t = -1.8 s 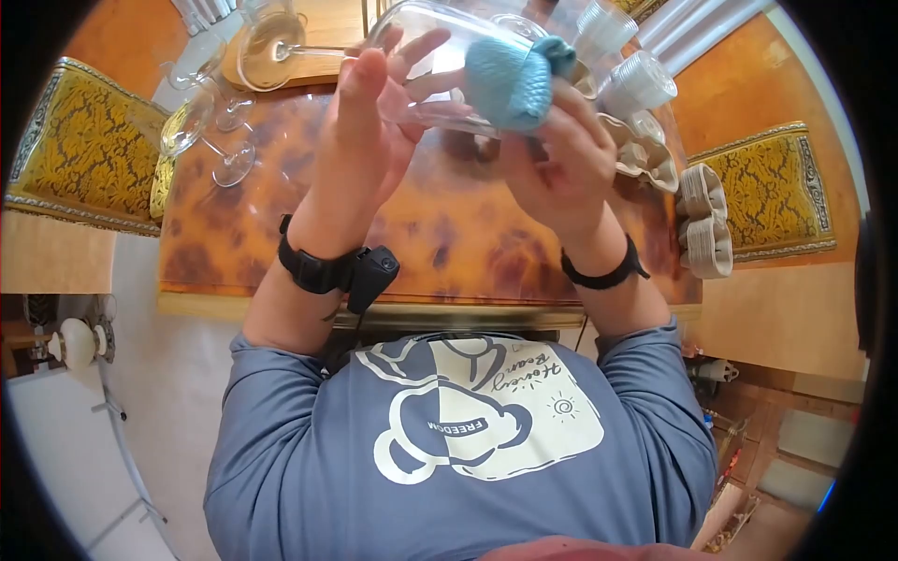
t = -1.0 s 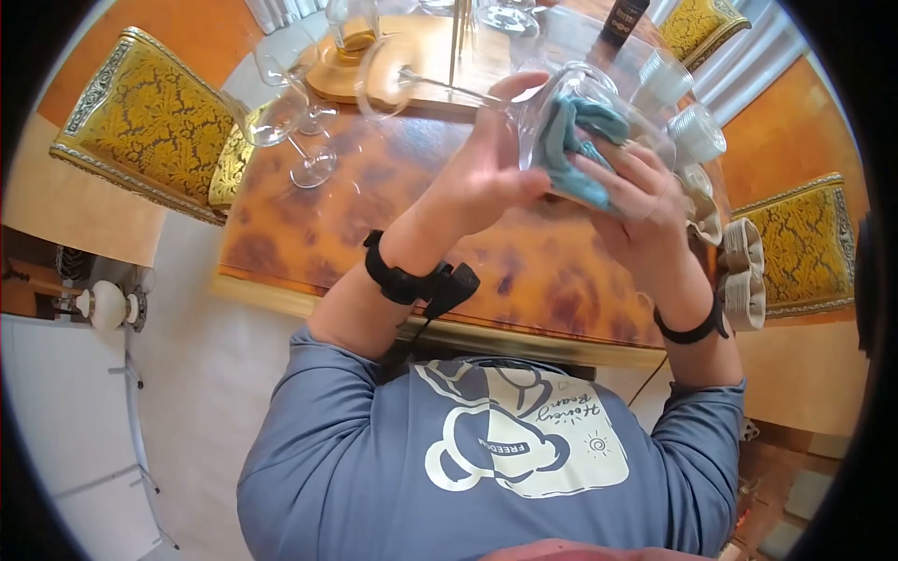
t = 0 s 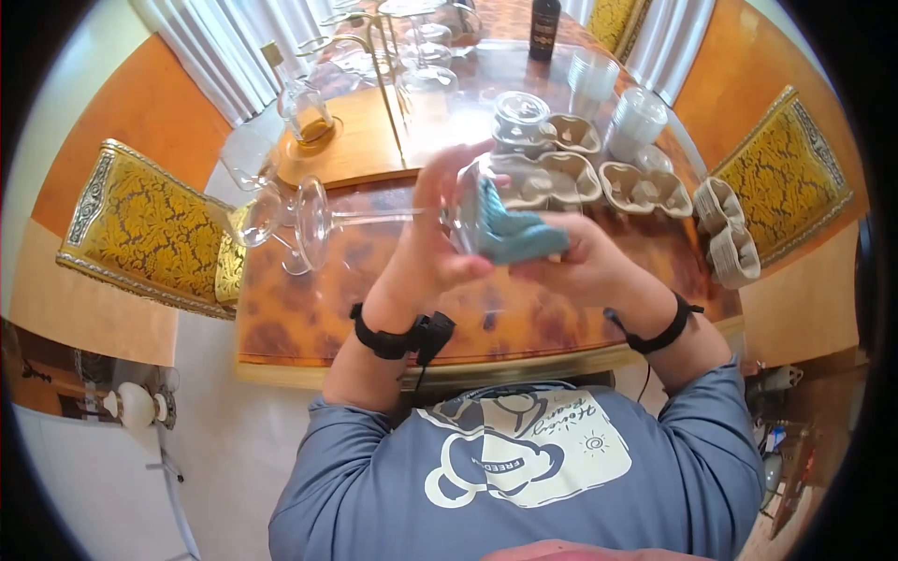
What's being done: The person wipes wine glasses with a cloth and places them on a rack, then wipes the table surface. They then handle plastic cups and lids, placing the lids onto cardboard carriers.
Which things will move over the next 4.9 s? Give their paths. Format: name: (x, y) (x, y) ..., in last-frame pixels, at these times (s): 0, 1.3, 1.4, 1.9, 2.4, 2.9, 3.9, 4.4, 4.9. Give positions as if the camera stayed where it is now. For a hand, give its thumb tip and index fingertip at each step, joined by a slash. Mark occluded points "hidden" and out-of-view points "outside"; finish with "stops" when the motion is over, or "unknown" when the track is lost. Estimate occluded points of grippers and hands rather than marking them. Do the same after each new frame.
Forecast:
clear wine glass: (463, 213) (503, 267) (496, 267) (513, 295) (492, 277) (504, 222) (527, 171) (522, 154) (523, 162)
light blue cloth: (511, 229) (499, 114) (480, 122) (505, 131) (505, 116) (561, 100) (627, 125) (665, 119) (640, 112)
left hand: (491, 278)/(461, 135) (499, 302)/(532, 253) (496, 300)/(531, 251) (489, 330)/(534, 282) (425, 294)/(533, 264) (508, 256)/(518, 194) (444, 167)/(478, 164) (413, 168)/(461, 152) (485, 212)/(447, 143)
right hand: (514, 277)/(495, 252) (508, 150)/(485, 109) (483, 132)/(466, 101) (519, 116)/(493, 121) (526, 94)/(487, 101) (578, 119)/(566, 98) (600, 112)/(622, 91) (630, 104)/(646, 84) (636, 99)/(630, 85)

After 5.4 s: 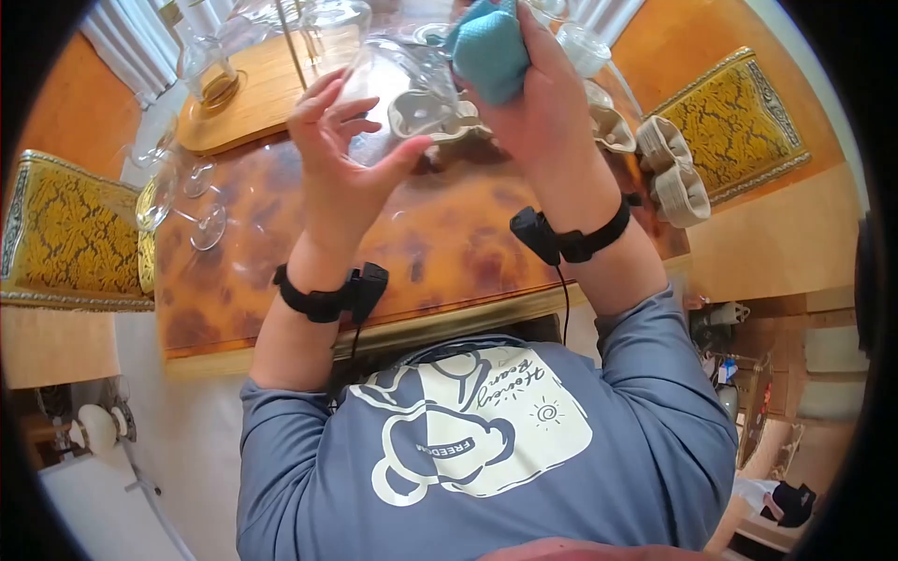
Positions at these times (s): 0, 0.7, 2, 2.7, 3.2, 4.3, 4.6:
clear wine glass: (418, 77) (434, 148) (504, 177) (492, 173) (487, 183) (506, 209) (511, 239)
light blue cloth: (490, 50) (450, 75) (548, 61) (523, 87) (541, 100) (549, 111) (563, 135)
left hand: (417, 142)/(340, 82) (398, 128)/(454, 138) (431, 234)/(488, 151) (482, 269)/(442, 126) (420, 205)/(432, 122) (441, 260)/(454, 180) (426, 212)/(519, 203)
right hand: (524, 20)/outside (449, 8)/(418, 24) (616, 54)/(524, 6) (556, 70)/(509, 27) (589, 104)/(530, 29) (583, 117)/(504, 56) (585, 105)/(543, 56)

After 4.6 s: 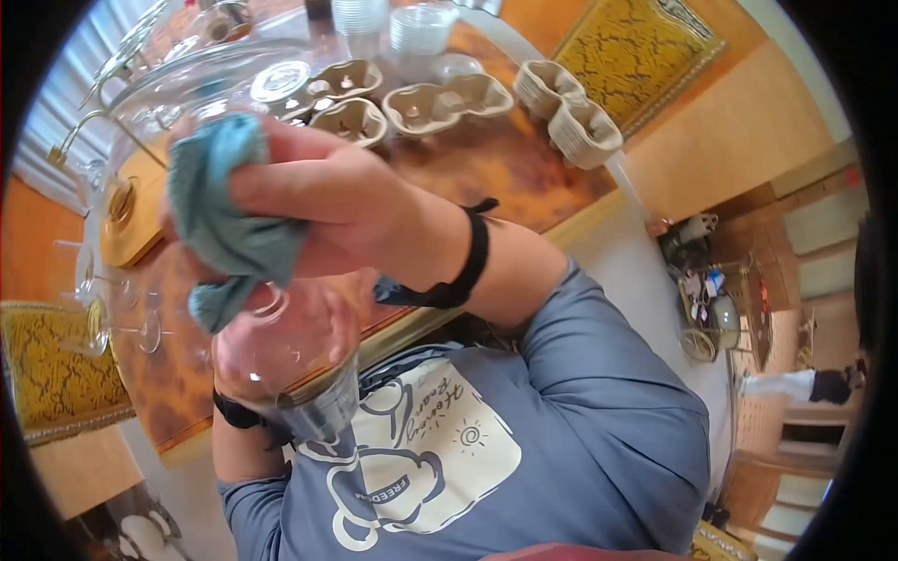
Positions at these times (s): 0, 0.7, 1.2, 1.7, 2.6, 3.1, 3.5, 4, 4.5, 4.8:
clear wine glass: (267, 309) (281, 294) (259, 289) (263, 277) (150, 285) (112, 241) (106, 216) (107, 178) (99, 145) (102, 132)
light blue cloth: (229, 210) (336, 144) (337, 147) (318, 146) (102, 254) (214, 280) (278, 296) (303, 291) (307, 277) (305, 268)
left hand: (216, 304)/(320, 245) (297, 366)/(258, 268) (254, 335)/(205, 270) (289, 354)/(226, 271) (179, 279)/(181, 258) (118, 243)/(121, 239) (117, 221)/(127, 221) (121, 188)/(125, 200) (107, 147)/(107, 153) (105, 134)/(107, 134)
right hand: (222, 173)/(184, 151) (391, 185)/(322, 112) (331, 118)/(305, 132) (322, 117)/(295, 116) (110, 261)/(80, 260) (227, 285)/(173, 280) (290, 304)/(241, 297) (323, 301)/(270, 290) (322, 292)/(279, 275) (318, 284)/(277, 263)

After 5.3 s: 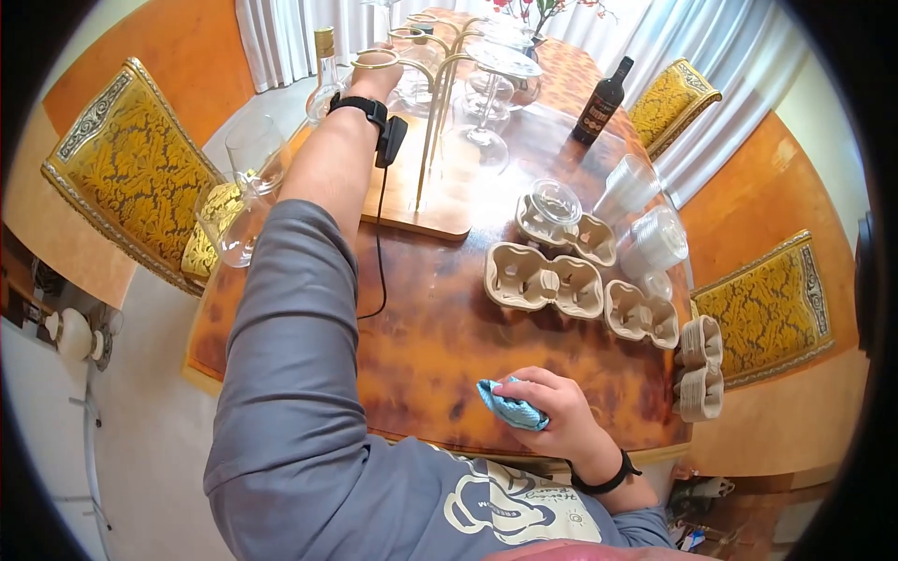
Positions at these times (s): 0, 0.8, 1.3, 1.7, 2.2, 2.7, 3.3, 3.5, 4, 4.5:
clear wine glass: (394, 67) (421, 71) (426, 69) (431, 79) hidden hidden hidden hidden hidden hidden
clear wine glass: (236, 233) (236, 233) (236, 233) (236, 233) (236, 233) (250, 244) (450, 363) (467, 366) (485, 316) (433, 349)
light blue cloth: (512, 407) (515, 397) (516, 399) (529, 424) (532, 477) (540, 483) (595, 398) (546, 423) (548, 393) (498, 392)
left hand: (397, 51)/(388, 49) (426, 61)/(420, 61) (430, 67)/(424, 61) (408, 88)/(398, 74) (409, 185)/(400, 155) (268, 239)/(209, 217) (488, 436)/(519, 393) (500, 429)/(534, 365) (539, 398)/(575, 327) (486, 455)/(519, 317)
right hand: (508, 424)/(499, 390) (511, 411)/(502, 381) (513, 415)/(504, 382) (524, 439)/(521, 411) (528, 485)/(521, 469) (520, 498)/(518, 478) (592, 409)/(621, 408) (549, 457)/(559, 446) (556, 426)/(556, 410) (529, 421)/(499, 435)

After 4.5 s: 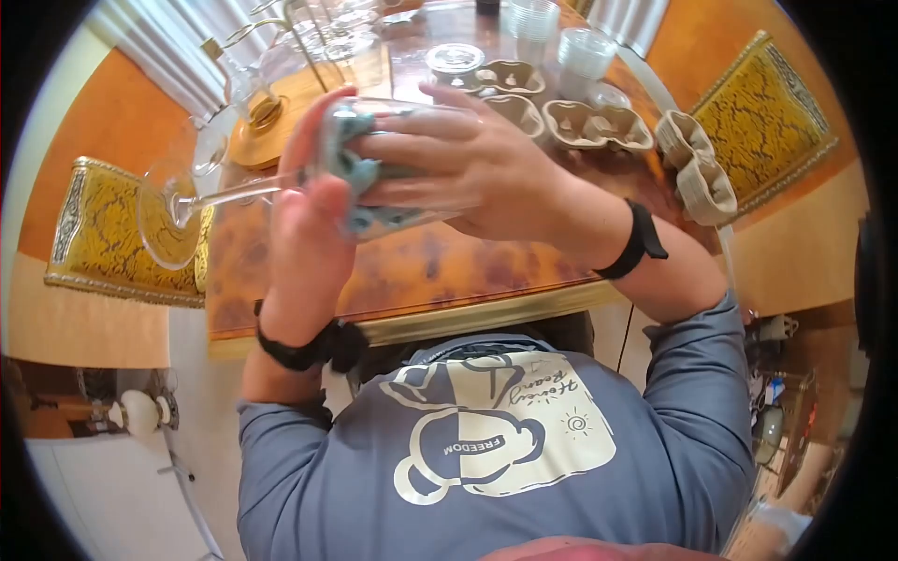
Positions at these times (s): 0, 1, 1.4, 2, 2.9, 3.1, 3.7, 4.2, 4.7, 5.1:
clear wine glass: (320, 175) (336, 58) (342, 29) (331, 46) (341, 53) (331, 45) (320, 93) (317, 101) (301, 100) (301, 96)
light blue cloth: (358, 168) (365, 57) (380, 44) (359, 41) (398, 62) (351, 51) (374, 89) (383, 90) (377, 99) (369, 97)
left hand: (259, 156)/(346, 105) (288, 45)/(360, 12) (356, 64)/outside (287, 24)/(356, 14) (332, 70)/(337, 2) (367, 41)/(347, 12) (358, 94)/(324, 1) (357, 127)/(339, 8) (369, 110)/(284, 1) (357, 76)/(326, 14)
right hand: (425, 199)/(374, 206) (422, 85)/(361, 75) (387, 80)/(361, 41) (406, 68)/(372, 48) (403, 109)/(375, 59) (382, 100)/(355, 58) (397, 123)/(371, 67) (403, 128)/(367, 78) (393, 134)/(357, 79) (386, 139)/(360, 81)

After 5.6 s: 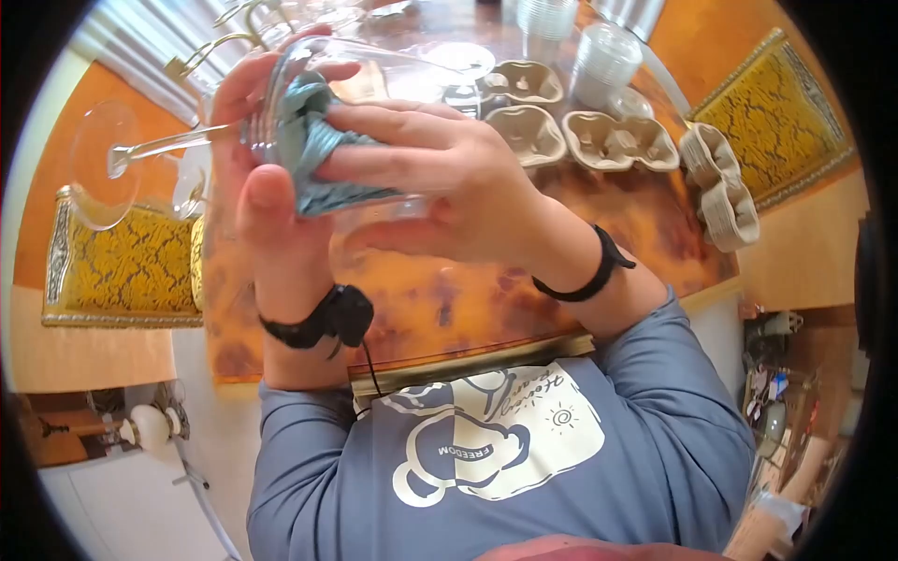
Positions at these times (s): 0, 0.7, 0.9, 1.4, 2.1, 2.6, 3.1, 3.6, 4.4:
clear wine glass: (274, 132) (275, 111) (289, 97) (290, 88) (279, 97) (305, 75) (299, 96) (283, 108) (263, 140)
light blue cloth: (320, 147) (360, 125) (338, 118) (341, 109) (338, 112) (344, 105) (338, 114) (341, 126) (340, 159)
left hand: (244, 175)/(271, 51) (377, 200)/(300, 26) (256, 129)/(324, 30) (244, 188)/(328, 14) (281, 120)/(320, 41) (175, 285)/(290, 23) (240, 99)/(331, 50) (221, 150)/(295, 27) (346, 210)/(279, 38)
right hand: (370, 203)/(329, 184) (415, 202)/(369, 133) (406, 155)/(350, 132) (411, 148)/(362, 140) (399, 165)/(349, 142) (421, 160)/(364, 124) (422, 150)/(359, 139) (415, 167)/(350, 161) (402, 221)/(347, 160)

